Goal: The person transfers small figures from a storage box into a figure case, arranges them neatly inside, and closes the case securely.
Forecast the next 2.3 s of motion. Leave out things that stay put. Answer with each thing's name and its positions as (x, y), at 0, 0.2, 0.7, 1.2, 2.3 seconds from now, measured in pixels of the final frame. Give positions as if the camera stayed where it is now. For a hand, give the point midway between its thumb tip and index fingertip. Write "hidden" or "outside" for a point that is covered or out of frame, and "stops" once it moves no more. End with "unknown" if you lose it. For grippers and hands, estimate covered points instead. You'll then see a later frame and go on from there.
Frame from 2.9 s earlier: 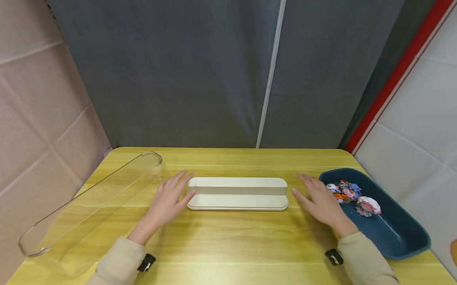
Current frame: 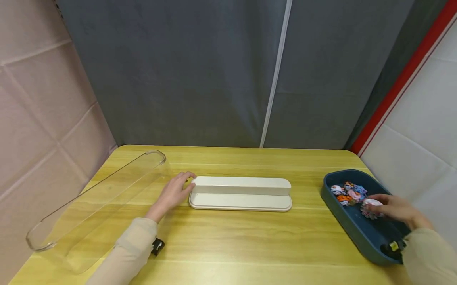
pink and white figure: hidden (372, 208) (371, 207) (373, 200) (361, 186)

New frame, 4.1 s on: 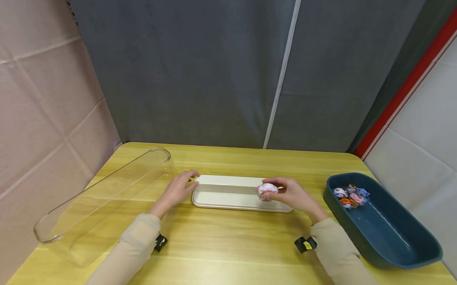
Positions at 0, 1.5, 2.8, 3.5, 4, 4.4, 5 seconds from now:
pink and white figure: (267, 192) (225, 193) (212, 193) stops
right hand: (265, 190) (221, 192) (207, 193) (206, 194) (208, 194) (208, 194) (213, 190)

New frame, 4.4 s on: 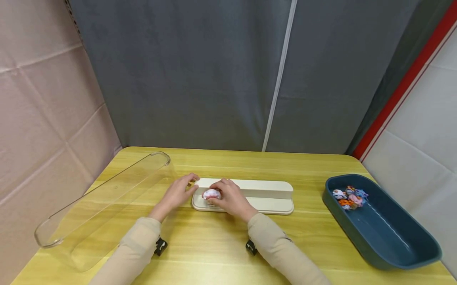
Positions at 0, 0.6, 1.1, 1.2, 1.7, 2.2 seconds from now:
right hand: (208, 196) (213, 193) (226, 193) (229, 194) (246, 193) (259, 189)

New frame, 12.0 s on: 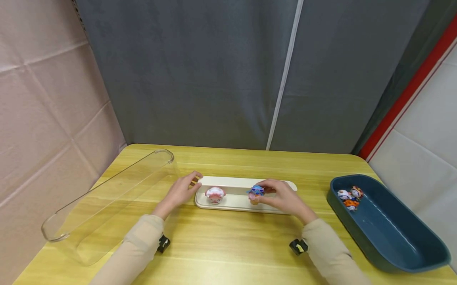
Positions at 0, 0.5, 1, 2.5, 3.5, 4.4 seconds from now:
figure with blue hat: hidden (246, 193) (240, 192) stops

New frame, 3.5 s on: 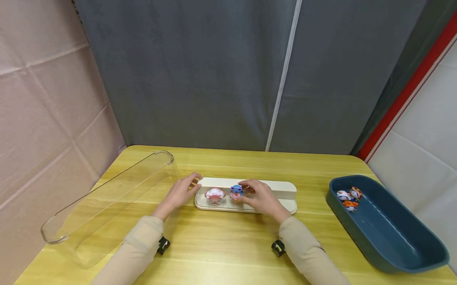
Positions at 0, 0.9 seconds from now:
right hand: (238, 193) (259, 184)

